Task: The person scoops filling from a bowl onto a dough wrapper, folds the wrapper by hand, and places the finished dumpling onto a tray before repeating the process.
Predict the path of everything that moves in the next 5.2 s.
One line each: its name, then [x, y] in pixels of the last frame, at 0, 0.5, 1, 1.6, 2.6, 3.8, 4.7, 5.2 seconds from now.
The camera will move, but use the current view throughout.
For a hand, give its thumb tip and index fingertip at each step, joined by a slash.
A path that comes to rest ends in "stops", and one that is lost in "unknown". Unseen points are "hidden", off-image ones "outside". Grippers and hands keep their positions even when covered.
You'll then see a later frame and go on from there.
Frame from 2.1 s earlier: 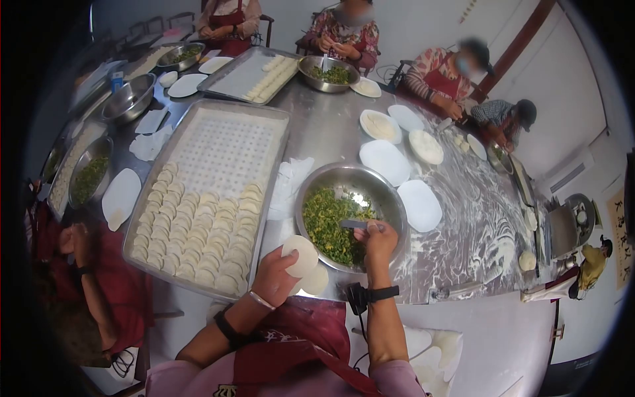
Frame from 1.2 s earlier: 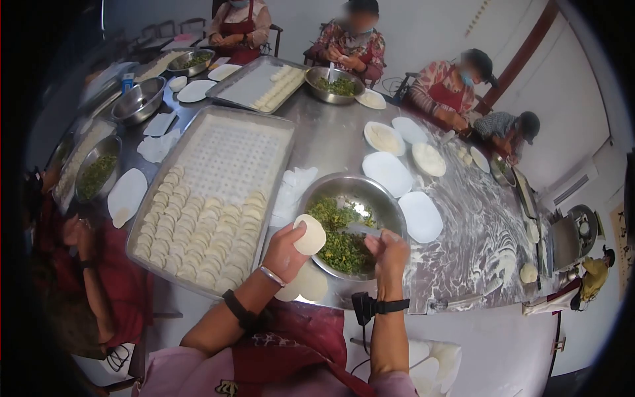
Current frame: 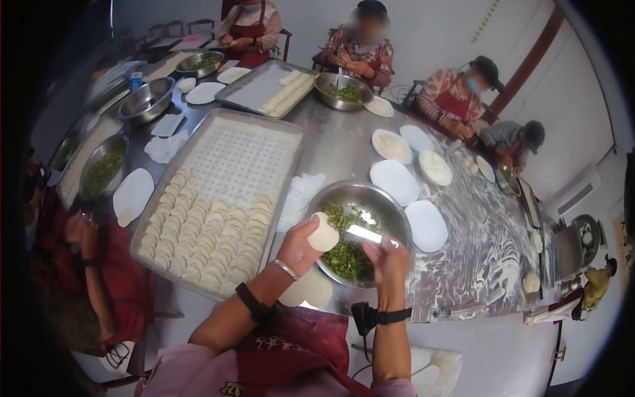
round dough wrapper (dumpling): [322, 232] [322, 232] [320, 243] [304, 236] [322, 234] [316, 256] [314, 265] [312, 272]
flat metal filling spatula: [369, 235] [352, 251] [347, 252] [364, 241] [340, 253] [355, 262] [340, 275] hidden
left hand: [315, 218]/[328, 214] [310, 214]/[328, 213] [311, 229]/[328, 229] [291, 219]/[306, 219] [311, 218]/[328, 217] [308, 245]/[325, 244] [303, 252]/[320, 251] [319, 284]/[324, 264]
right hand: [387, 238]/[381, 235] [361, 261]/[361, 255] [374, 254]/[367, 251] [376, 237]/[372, 237] [353, 267]/[351, 261] [378, 260]/[372, 258] [337, 290]/[341, 275] [320, 280]/[325, 274]

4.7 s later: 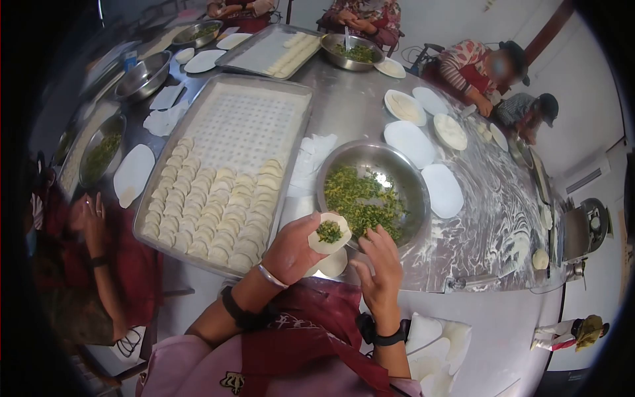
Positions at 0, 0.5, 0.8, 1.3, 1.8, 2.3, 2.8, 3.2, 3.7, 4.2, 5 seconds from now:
round dough wrapper (dumpling): [329, 233] [329, 242] [324, 246] [318, 228] [320, 229] [320, 231] [323, 229] [322, 234] [321, 238] [318, 243] [316, 247]
left hand: [317, 219]/[337, 217] [337, 255]/[342, 232] [332, 252]/[336, 232] [314, 235]/[321, 216] [318, 238]/[324, 216] [321, 240]/[325, 218] [321, 239]/[324, 217] [324, 244]/[327, 221] [321, 245]/[328, 223] [322, 251]/[328, 231] [314, 250]/[320, 229]
right hand: [355, 260]/[359, 243] [338, 250]/[344, 244] [335, 243]/[339, 237] [333, 243]/[345, 223] [332, 239]/[341, 221] [334, 238]/[342, 221] [330, 238]/[339, 223] [336, 239]/[340, 229] [326, 246]/[334, 229] [330, 246]/[333, 239] [319, 251]/[323, 236]

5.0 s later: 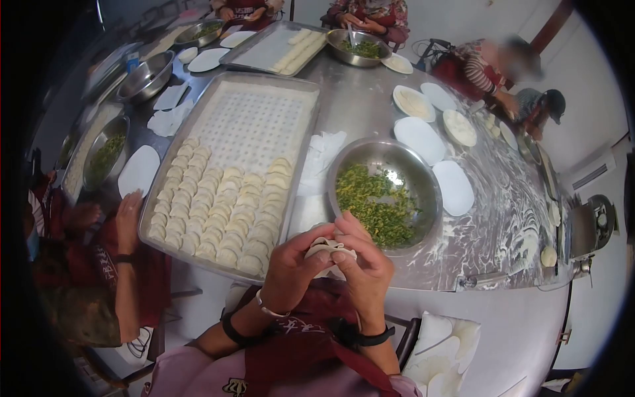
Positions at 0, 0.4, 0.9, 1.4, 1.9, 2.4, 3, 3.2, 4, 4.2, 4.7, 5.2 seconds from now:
round dough wrapper (dumpling): [329, 249] [324, 254] [328, 249] [325, 252] [322, 252] [320, 256] [319, 257] [320, 263] [311, 257] [307, 257] [311, 256] [308, 262]
left hand: [328, 252]/[334, 230] [325, 259]/[335, 235] [328, 260]/[332, 235] [325, 259]/[327, 228] [318, 259]/[321, 229] [314, 261]/[317, 220] [313, 265]/[318, 227] [313, 271]/[321, 239] [313, 268]/[316, 240] [314, 267]/[318, 239] [299, 254]/[320, 235] [295, 247]/[315, 239]
right hand: [333, 253]/[337, 238] [330, 256]/[334, 241] [337, 251]/[340, 238] [329, 250]/[332, 239] [317, 255]/[318, 238] [315, 260]/[313, 240] [305, 259]/[309, 242] [300, 266]/[301, 244] [302, 262]/[304, 238] [305, 261]/[308, 231] [307, 255]/[312, 226] [313, 261]/[317, 252]

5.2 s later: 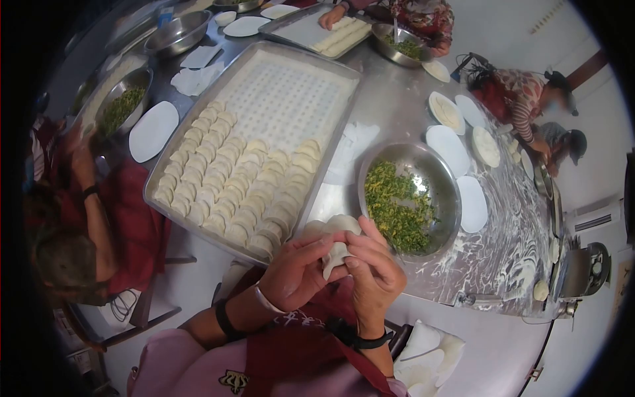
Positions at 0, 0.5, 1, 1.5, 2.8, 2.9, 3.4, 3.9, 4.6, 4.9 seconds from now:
round dough wrapper (dumpling): [336, 257] [336, 263] [333, 270] [326, 274] [347, 263] [345, 265] [348, 268] [346, 264] [331, 263] [333, 262]
left hand: [325, 239]/[347, 234] [322, 243]/[345, 244] [321, 240]/[345, 250] [331, 246]/[348, 253] [338, 269]/[347, 252] [339, 270]/[349, 255] [340, 274]/[351, 256] [339, 275]/[346, 253] [344, 281]/[347, 245] [328, 265]/[347, 242]
right hand: [342, 257]/[349, 249] [337, 265]/[342, 248] [330, 278]/[332, 259] [331, 270]/[333, 261] [342, 260]/[348, 250] [341, 261]/[345, 252] [336, 268]/[341, 251] [333, 274]/[339, 249] [327, 275]/[336, 246] [328, 275]/[337, 243]

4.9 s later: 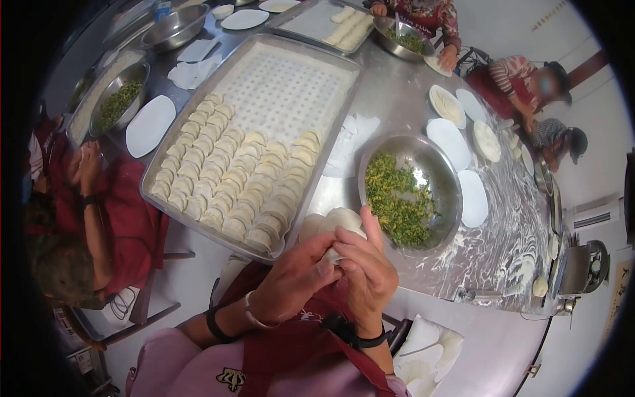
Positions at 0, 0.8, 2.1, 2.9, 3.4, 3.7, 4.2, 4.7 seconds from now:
round dough wrapper (dumpling): [333, 257] [340, 252] [271, 120] [290, 132] [289, 135] [289, 138] [283, 139] [283, 139]
round dough wrapper (dumpling): hidden hidden [357, 249] [357, 249] [357, 249] [357, 249] [351, 244] [340, 234]
left hand: [328, 261]/[347, 236] [338, 263]/[345, 237] [268, 130]/[278, 117] [283, 134]/[294, 130] [278, 134]/[292, 129] [279, 141]/[293, 134] [284, 180]/[294, 167] [302, 271]/[313, 264]
right hand: [328, 270]/[337, 238] [327, 264]/[343, 229] [377, 273]/[372, 264] [390, 270]/[388, 260] [392, 271]/[390, 261] [384, 274]/[385, 263] [337, 234]/[348, 218] [335, 230]/[342, 225]

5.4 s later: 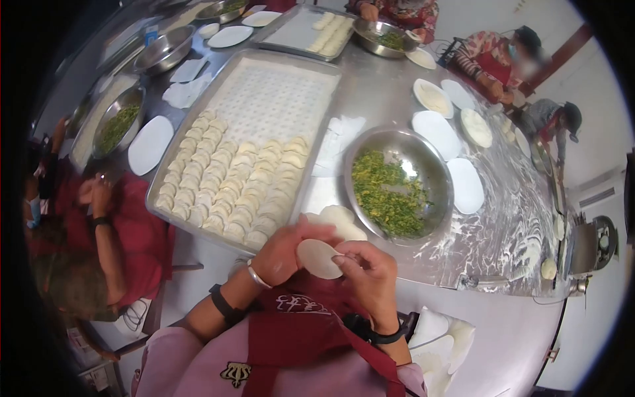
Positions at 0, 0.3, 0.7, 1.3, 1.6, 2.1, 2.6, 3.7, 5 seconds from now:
flat metal filling spatula: [382, 232] [382, 232] [386, 229] [417, 196] [413, 196] [404, 195] [408, 193] [408, 214] [405, 228]
round dough wrapper (dumpling): [319, 258] [332, 257] [336, 256] [331, 249] [335, 246] [342, 213] [355, 188] [371, 202] [353, 209]
left hand: [302, 219]/[331, 226] [343, 248]/[352, 251] [348, 259]/[352, 255] [341, 251]/[347, 243] [343, 249]/[351, 240] [345, 208]/[354, 202] [356, 174]/[367, 172] [367, 184]/[383, 184] [348, 193]/[365, 192]
right hand: [336, 260]/[338, 250] [409, 254]/[414, 242] [389, 233]/[390, 224] [432, 200]/[432, 197] [426, 197]/[426, 196] [416, 195]/[414, 192] [424, 197]/[419, 193] [431, 215]/[426, 210] [415, 226]/[415, 221]

